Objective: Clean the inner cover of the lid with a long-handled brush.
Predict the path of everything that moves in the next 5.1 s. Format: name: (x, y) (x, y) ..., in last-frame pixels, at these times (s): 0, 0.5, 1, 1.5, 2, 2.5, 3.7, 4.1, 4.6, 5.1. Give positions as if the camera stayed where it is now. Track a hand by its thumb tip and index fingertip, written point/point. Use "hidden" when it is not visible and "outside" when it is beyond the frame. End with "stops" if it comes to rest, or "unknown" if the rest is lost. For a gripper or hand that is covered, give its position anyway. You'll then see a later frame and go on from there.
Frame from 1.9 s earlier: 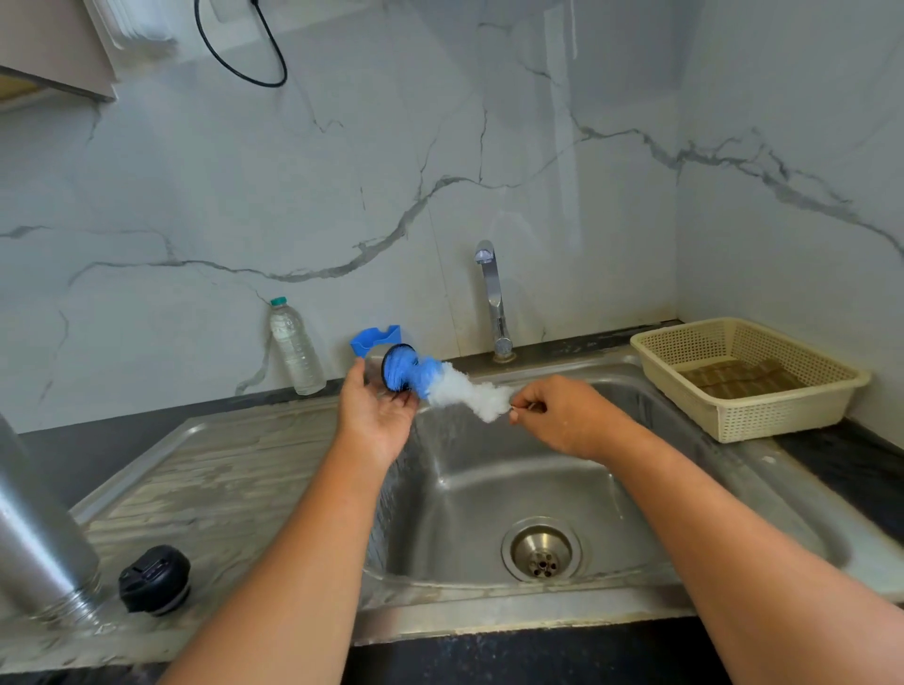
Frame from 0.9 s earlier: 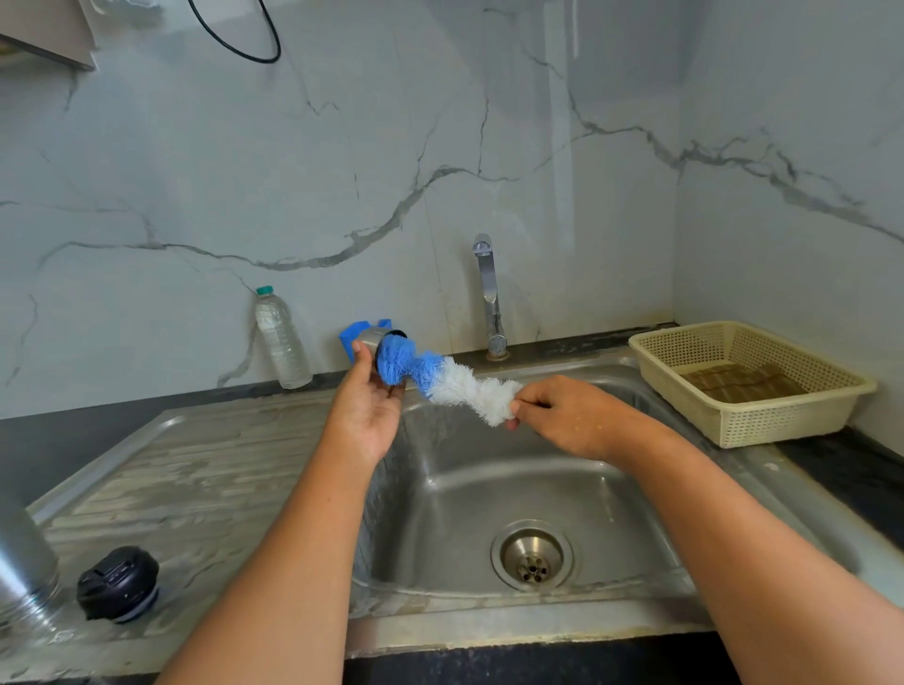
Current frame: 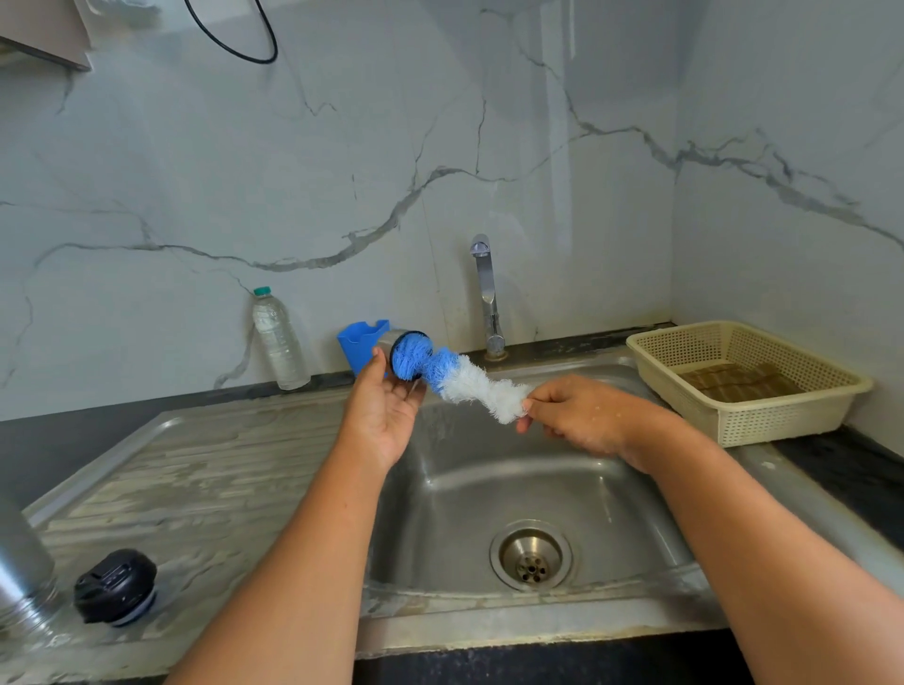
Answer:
blue and white bottle brush: (472, 383) (462, 388) (459, 388) (461, 384) (459, 391) (454, 385) (454, 391) (450, 390) (442, 407) (448, 398)
steel cup-shaped thermos lid: (398, 352) (385, 361) (393, 355) (388, 350) (398, 366) (385, 352) (375, 362) (384, 357) (380, 384) (366, 373)
left hand: (384, 351)/(399, 351) (367, 344)/(387, 353) (379, 347)/(395, 355) (379, 353)/(397, 353) (378, 349)/(393, 361) (368, 347)/(389, 348) (363, 341)/(382, 347) (373, 344)/(389, 347) (359, 345)/(389, 363) (353, 341)/(376, 348)
right hand: (523, 398)/(520, 430) (518, 401)/(517, 426) (513, 408)/(511, 443) (516, 407)/(511, 440) (510, 406)/(512, 430) (503, 404)/(502, 440) (505, 404)/(504, 440) (502, 410)/(500, 446) (491, 420)/(497, 446) (500, 411)/(503, 447)

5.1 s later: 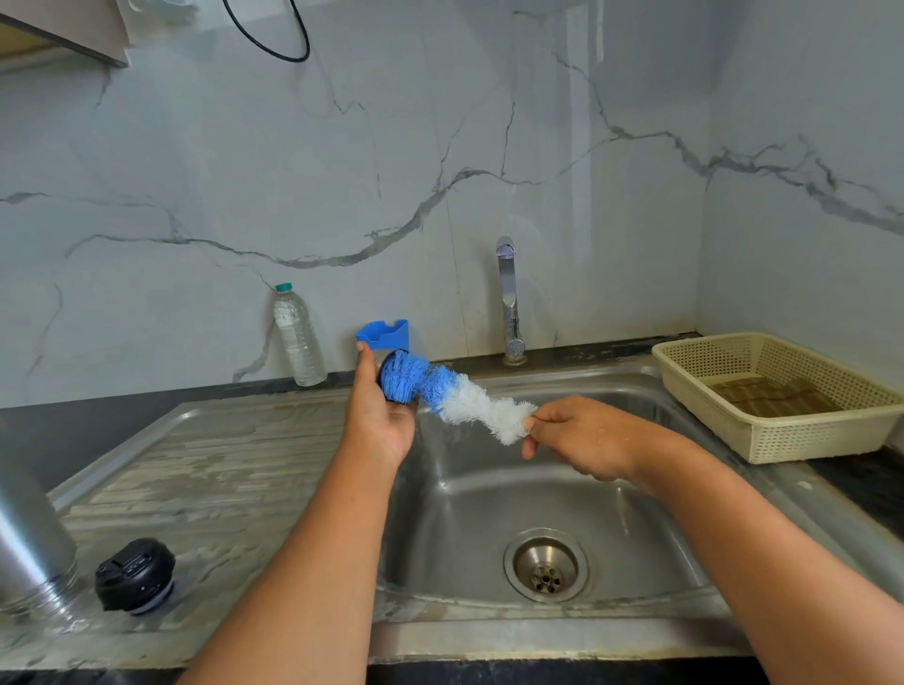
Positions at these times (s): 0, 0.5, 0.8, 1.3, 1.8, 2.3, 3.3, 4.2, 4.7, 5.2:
blue and white bottle brush: (470, 401) (482, 394) (477, 411) (472, 399) (478, 405) (474, 391) (497, 369) (475, 362) (464, 370) (463, 371)
steel cup-shaped thermos lid: (387, 373) (412, 370) (411, 397) (390, 364) (411, 384) (390, 354) (393, 371) (400, 350) (396, 366) (369, 353)
left hand: (375, 340)/(398, 347) (403, 345)/(416, 359) (399, 353)/(411, 370) (374, 340)/(392, 364) (387, 349)/(404, 367) (373, 344)/(401, 347) (381, 348)/(388, 358) (379, 342)/(399, 347) (377, 333)/(398, 341) (345, 332)/(374, 337)
right hand: (523, 417)/(525, 454) (534, 411)/(535, 445) (531, 423)/(538, 447) (530, 428)/(521, 457) (529, 421)/(534, 448) (525, 418)/(519, 455) (546, 391)/(542, 427) (521, 396)/(515, 430) (509, 406)/(507, 442) (512, 402)/(511, 440)

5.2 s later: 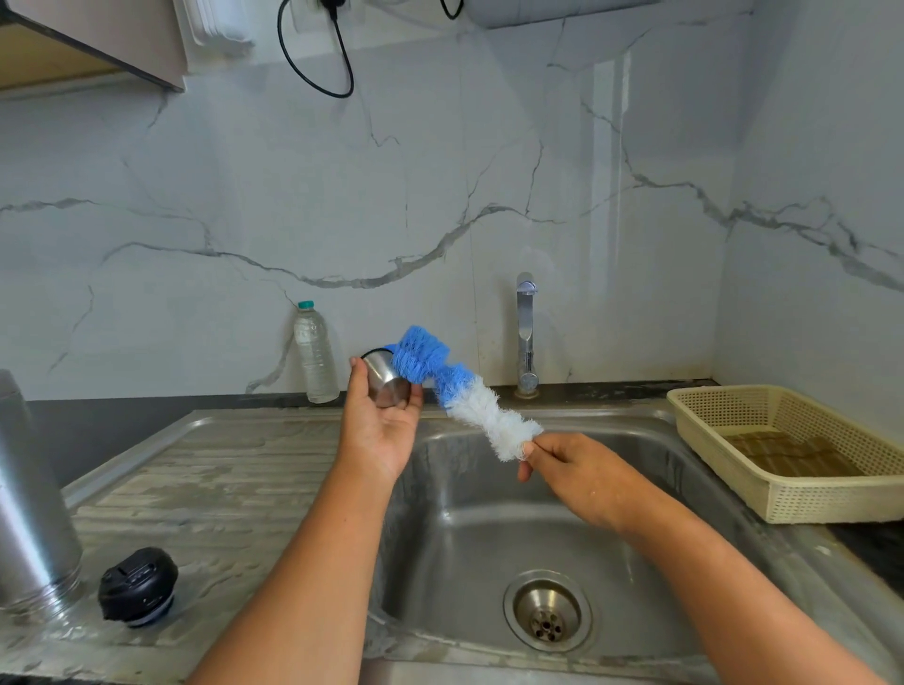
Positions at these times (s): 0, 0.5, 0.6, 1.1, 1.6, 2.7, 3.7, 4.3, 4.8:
steel cup-shaped thermos lid: (386, 377) (395, 380) (399, 382) (380, 386) (393, 378) (416, 383) (409, 387) (401, 383) (419, 391)
left hand: (365, 355)/(392, 362) (371, 362)/(399, 369) (373, 354)/(403, 366) (355, 362)/(391, 367) (362, 356)/(397, 368) (397, 358)/(420, 362) (389, 360)/(410, 365) (387, 363)/(403, 371) (399, 358)/(421, 364)

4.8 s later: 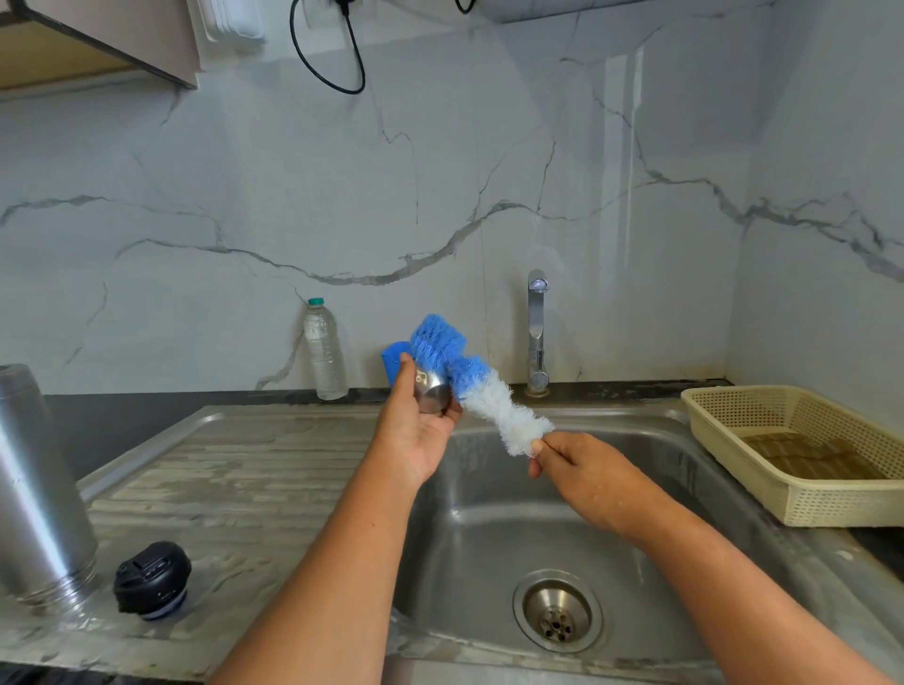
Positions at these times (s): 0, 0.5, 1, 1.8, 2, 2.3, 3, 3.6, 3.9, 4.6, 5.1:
steel cup-shaped thermos lid: (429, 388) (401, 380) (410, 387) (408, 378) (414, 385) (420, 394) (418, 383) (419, 397) (429, 395) (426, 395) (407, 385)
left hand: (410, 356)/(432, 361) (379, 356)/(405, 359) (384, 360)/(412, 369) (378, 363)/(412, 371) (387, 373)/(412, 379) (399, 355)/(417, 362) (394, 361)/(435, 371) (392, 389)/(406, 387) (399, 381)/(419, 389) (393, 379)/(416, 383) (376, 380)/(399, 385)

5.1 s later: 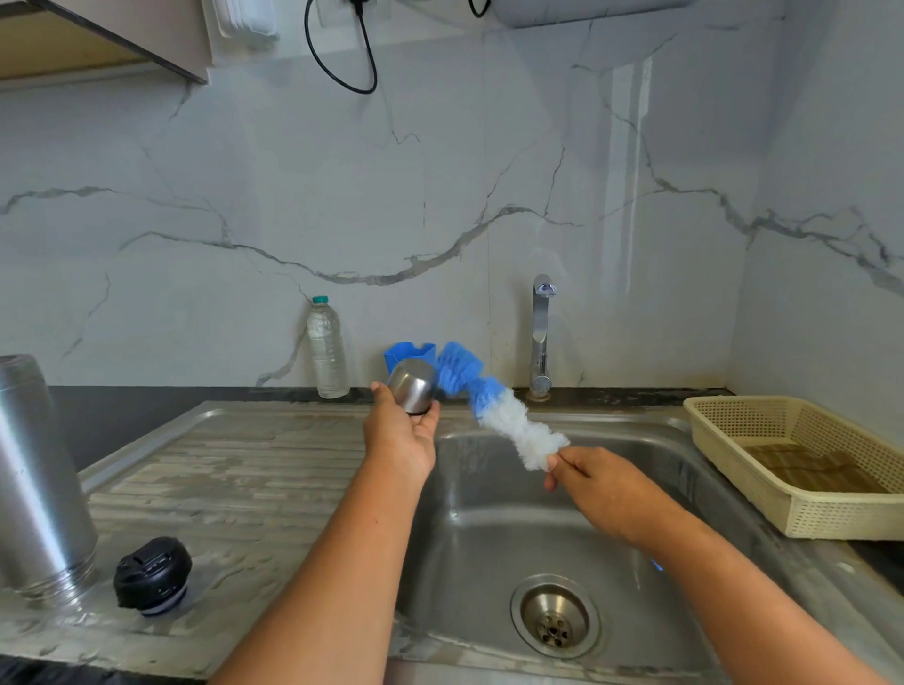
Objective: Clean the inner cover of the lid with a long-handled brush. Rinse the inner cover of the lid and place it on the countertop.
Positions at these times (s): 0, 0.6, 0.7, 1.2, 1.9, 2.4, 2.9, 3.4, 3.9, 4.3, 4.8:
blue and white bottle brush: (507, 415) (475, 375) (453, 347) (419, 314) (418, 330) (425, 325) stops
steel cup-shaped thermos lid: (411, 386) (398, 415) (400, 416) (413, 424) (428, 418) (442, 420) (487, 432) (548, 429) (537, 416) (550, 408) (550, 413)
left hand: (381, 380)/(403, 386) (367, 398)/(387, 415) (368, 402)/(389, 417) (378, 416)/(406, 433) (396, 407)/(415, 427) (421, 408)/(432, 419) (480, 410)/(481, 423) (550, 415)/(548, 424) (518, 383)/(535, 412) (527, 391)/(536, 403) (529, 411)/(531, 406)
right hand: (551, 454)/(548, 488) (548, 420)/(529, 408) (531, 376)/(512, 371) (451, 282)/(450, 289) (443, 302)/(441, 311) (474, 336)/(480, 330) (538, 383)/(538, 359) (558, 397)/(555, 378) (525, 395)/(519, 417) (546, 388)/(531, 412) (532, 442)/(549, 403)

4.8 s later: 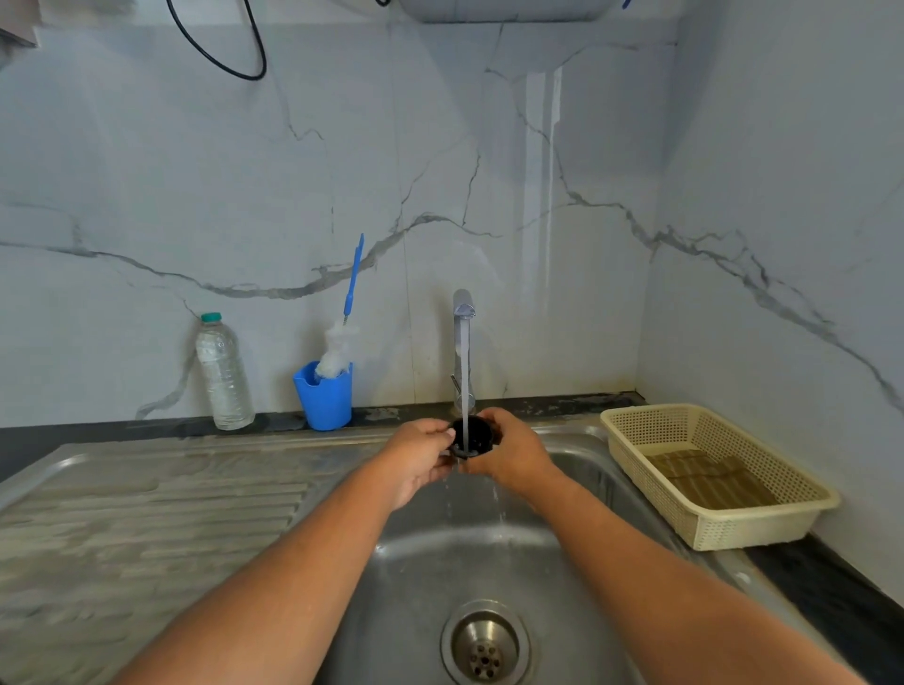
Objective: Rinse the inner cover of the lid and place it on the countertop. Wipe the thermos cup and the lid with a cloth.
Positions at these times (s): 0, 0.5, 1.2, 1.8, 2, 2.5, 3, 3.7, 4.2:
steel cup-shaped thermos lid: (473, 436) (475, 448) (463, 471) (471, 470) (471, 482) (455, 501) (316, 548) outside outside
left hand: (452, 436)/(454, 428) (463, 439)/(472, 436) (462, 402)/(470, 398) (453, 425)/(461, 389) (455, 459)/(467, 445) (460, 560)/(456, 482) (336, 607)/(317, 509) outside/(69, 677) outside/(96, 658)
right hand: (455, 470)/(472, 426) (458, 465)/(473, 445) (457, 504)/(465, 461) (459, 491)/(473, 451) (469, 495)/(466, 459) (447, 533)/(454, 465) (330, 540)/(355, 508) outside/(187, 617) outside/(212, 617)

